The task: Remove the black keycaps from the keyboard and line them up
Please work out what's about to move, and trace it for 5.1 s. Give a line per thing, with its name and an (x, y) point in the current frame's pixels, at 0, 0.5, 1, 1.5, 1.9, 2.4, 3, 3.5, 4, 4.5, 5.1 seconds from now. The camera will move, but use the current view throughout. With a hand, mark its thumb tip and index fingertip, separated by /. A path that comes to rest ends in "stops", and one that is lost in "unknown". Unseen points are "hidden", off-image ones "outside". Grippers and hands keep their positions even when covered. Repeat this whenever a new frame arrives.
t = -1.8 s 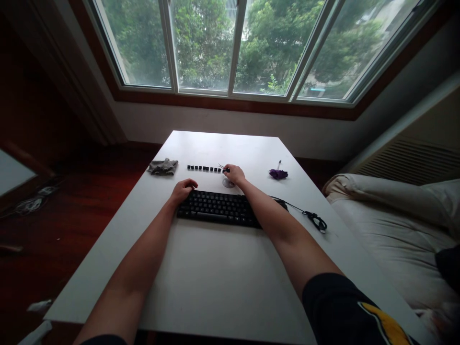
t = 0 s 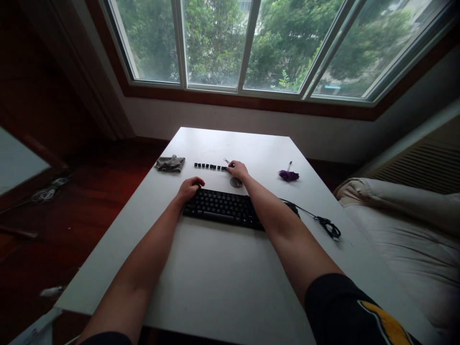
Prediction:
black keyboard: (226, 208) (227, 207) (232, 208) (237, 208) (239, 210) stops
wire keycap puller: (230, 164) (230, 163) (253, 166) (265, 183) (255, 181) (251, 184) (249, 186) (250, 190) (248, 190) (250, 190) (254, 186)
left hand: (197, 188)/(204, 185) (197, 188)/(204, 185) (195, 187)/(201, 182) (203, 185)/(209, 184) (247, 220)/(248, 202) (251, 230)/(252, 206) stops
right hand: (228, 168)/(229, 167) (228, 168)/(229, 167) (251, 160)/(246, 166) (264, 184)/(260, 183) (253, 184)/(250, 183) (248, 188)/(247, 188) (247, 190)/(249, 193) (249, 194)/(247, 192) (248, 194)/(247, 195) (248, 194)/(247, 192) (252, 191)/(249, 188)

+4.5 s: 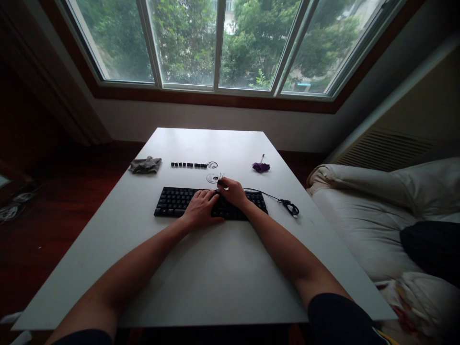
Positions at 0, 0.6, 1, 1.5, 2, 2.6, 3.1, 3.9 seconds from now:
wire keycap puller: (220, 183) (224, 179) (231, 177) (223, 180) (221, 181) stops
left hand: (224, 219)/(222, 197) (224, 219)/(222, 197) (224, 219)/(222, 197) (210, 194)/(210, 189) (209, 196)/(211, 192) (208, 199)/(214, 190) (210, 200)/(216, 196) (212, 201)/(217, 196)
right hand: (219, 186)/(218, 185) (222, 183)/(220, 181) (228, 176)/(227, 176) (221, 184)/(218, 181) (218, 186)/(215, 184) stops

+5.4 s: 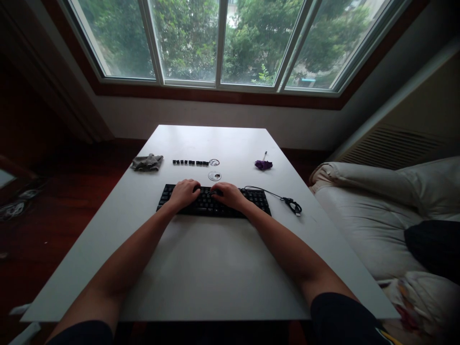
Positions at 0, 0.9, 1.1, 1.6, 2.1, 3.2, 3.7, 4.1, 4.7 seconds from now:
black keyboard: (213, 201) (208, 195) (207, 193) (209, 191) (208, 189) (212, 195) stops
wire keycap puller: (216, 191) (224, 159) (223, 158) (227, 157) (229, 168) (224, 176) (224, 174) (225, 175) (236, 168)
black keycap: (213, 194) (221, 163) stops
left hand: (200, 189)/(200, 188) (207, 209)/(212, 185) (206, 207)/(210, 184) (206, 203)/(210, 180) (215, 201)/(213, 180) (220, 207)/(220, 186) stops
right hand: (213, 196)/(211, 192) (223, 164)/(223, 163) (222, 163)/(222, 161) (223, 159)/(224, 158) (226, 167)/(224, 168) (222, 179)/(223, 180) (223, 177)/(225, 180) (223, 178)/(225, 181) (234, 169)/(232, 173)

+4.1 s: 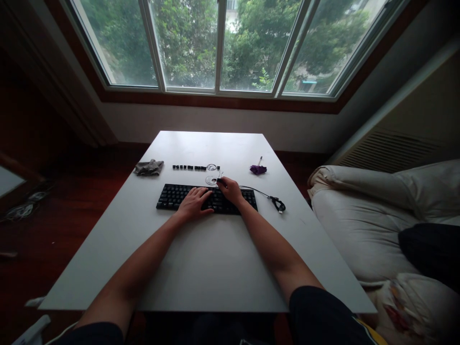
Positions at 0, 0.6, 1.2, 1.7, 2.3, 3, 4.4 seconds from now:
wire keycap puller: (219, 180) (229, 174) (218, 181) (218, 183) (216, 184) (221, 179) (215, 182)
left hand: (212, 210)/(213, 192) (211, 210)/(213, 192) (211, 210)/(212, 192) (210, 210)/(212, 192) (211, 210)/(212, 192) (210, 210)/(212, 193) (204, 196)/(206, 194)
right hand: (217, 183)/(219, 186) (227, 175)/(225, 178) (215, 185)/(215, 186) (216, 185)/(215, 186) (214, 188)/(213, 187) (217, 184)/(217, 182) (213, 186)/(213, 184)

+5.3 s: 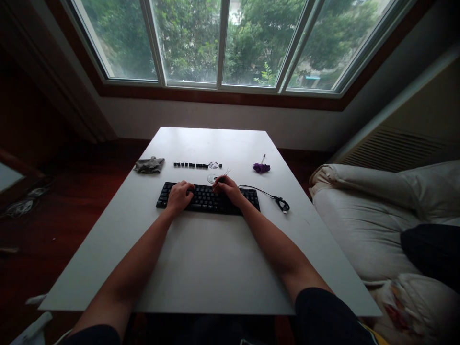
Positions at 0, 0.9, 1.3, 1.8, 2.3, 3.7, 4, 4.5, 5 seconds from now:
wire keycap puller: (221, 178) (230, 176) (227, 177) (224, 180) (235, 173) (214, 189) (212, 194) (227, 167) (226, 162)
black keycap: hidden hidden hidden hidden (224, 184) (207, 189) (206, 192) (221, 169) (222, 165)
left hand: (190, 192)/(195, 190) (201, 196)/(205, 194) (203, 194)/(205, 193) (203, 195)/(206, 194) (203, 197)/(205, 194) (202, 189)/(201, 190) (203, 191)/(202, 192) (212, 205)/(214, 193) (213, 208)/(214, 194)
right hand: (218, 184)/(218, 182) (225, 177)/(225, 177) (224, 179)/(224, 178) (222, 184)/(220, 183) (231, 175)/(230, 176) (210, 195)/(207, 188) (210, 196)/(205, 191) (224, 171)/(224, 169) (225, 167)/(226, 165)

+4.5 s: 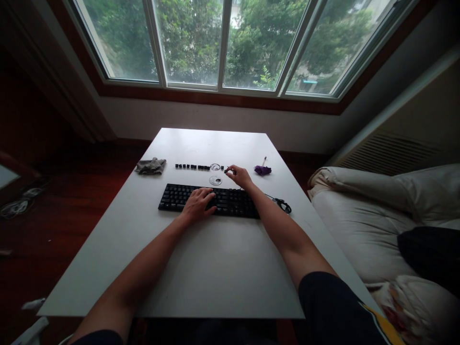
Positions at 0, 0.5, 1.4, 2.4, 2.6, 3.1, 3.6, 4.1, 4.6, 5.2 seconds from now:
wire keycap puller: (230, 170) (228, 165) hidden (223, 184) (225, 183) (225, 185) (218, 186) (224, 183) (237, 164) (235, 164)
black keycap: hidden hidden hidden hidden hidden hidden (209, 192) (213, 188) (232, 169) (230, 169)
left hand: (215, 208)/(218, 196) (216, 211)/(217, 196) (217, 211)/(217, 196) (211, 198)/(210, 195) (210, 197)/(210, 194) (207, 195)/(208, 192) (209, 196)/(208, 193) (209, 197)/(211, 194) (218, 215)/(221, 197) (216, 212)/(217, 194)

